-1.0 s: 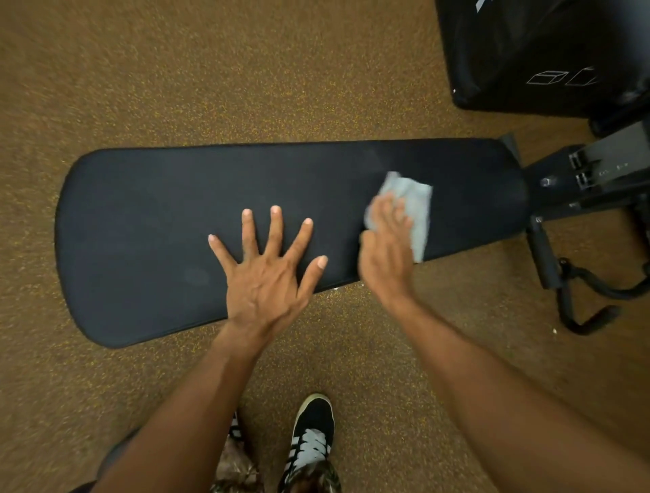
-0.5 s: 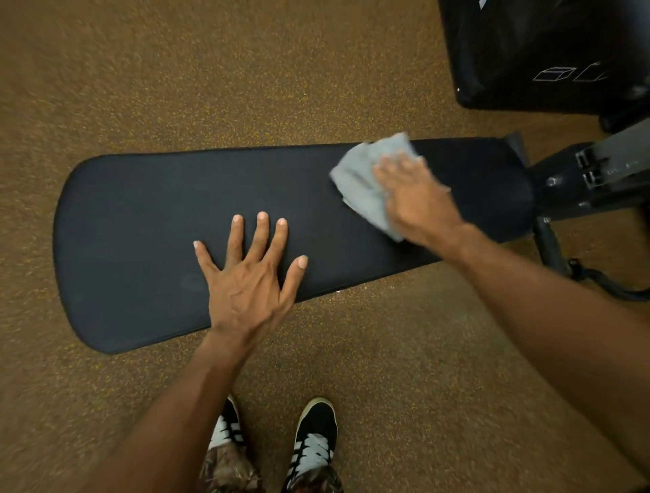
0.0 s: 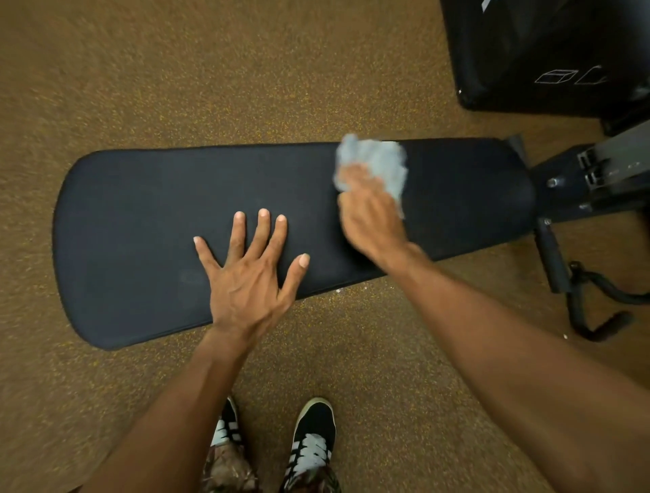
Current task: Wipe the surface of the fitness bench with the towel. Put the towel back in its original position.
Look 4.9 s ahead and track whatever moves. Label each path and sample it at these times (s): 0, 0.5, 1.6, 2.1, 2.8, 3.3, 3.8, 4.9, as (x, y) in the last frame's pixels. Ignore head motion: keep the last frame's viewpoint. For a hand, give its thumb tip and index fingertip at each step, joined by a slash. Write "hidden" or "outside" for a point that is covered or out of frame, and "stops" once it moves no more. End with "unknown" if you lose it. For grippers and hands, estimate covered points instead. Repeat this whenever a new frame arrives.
light grey towel: (374, 168) (424, 109) (298, 253) (308, 255) (347, 254) (440, 325) outside outside
left hand: (303, 253)/(281, 218) (297, 255)/(280, 220) (286, 235)/(290, 216) (270, 243)/(260, 209) (345, 228)/(351, 234) (478, 308)/(426, 290) outside outside
right hand: (350, 195)/(348, 180) (419, 114)/(410, 108) (321, 221)/(295, 217) (334, 223)/(332, 223) (348, 213)/(341, 205) (461, 257)/(454, 235) outside outside

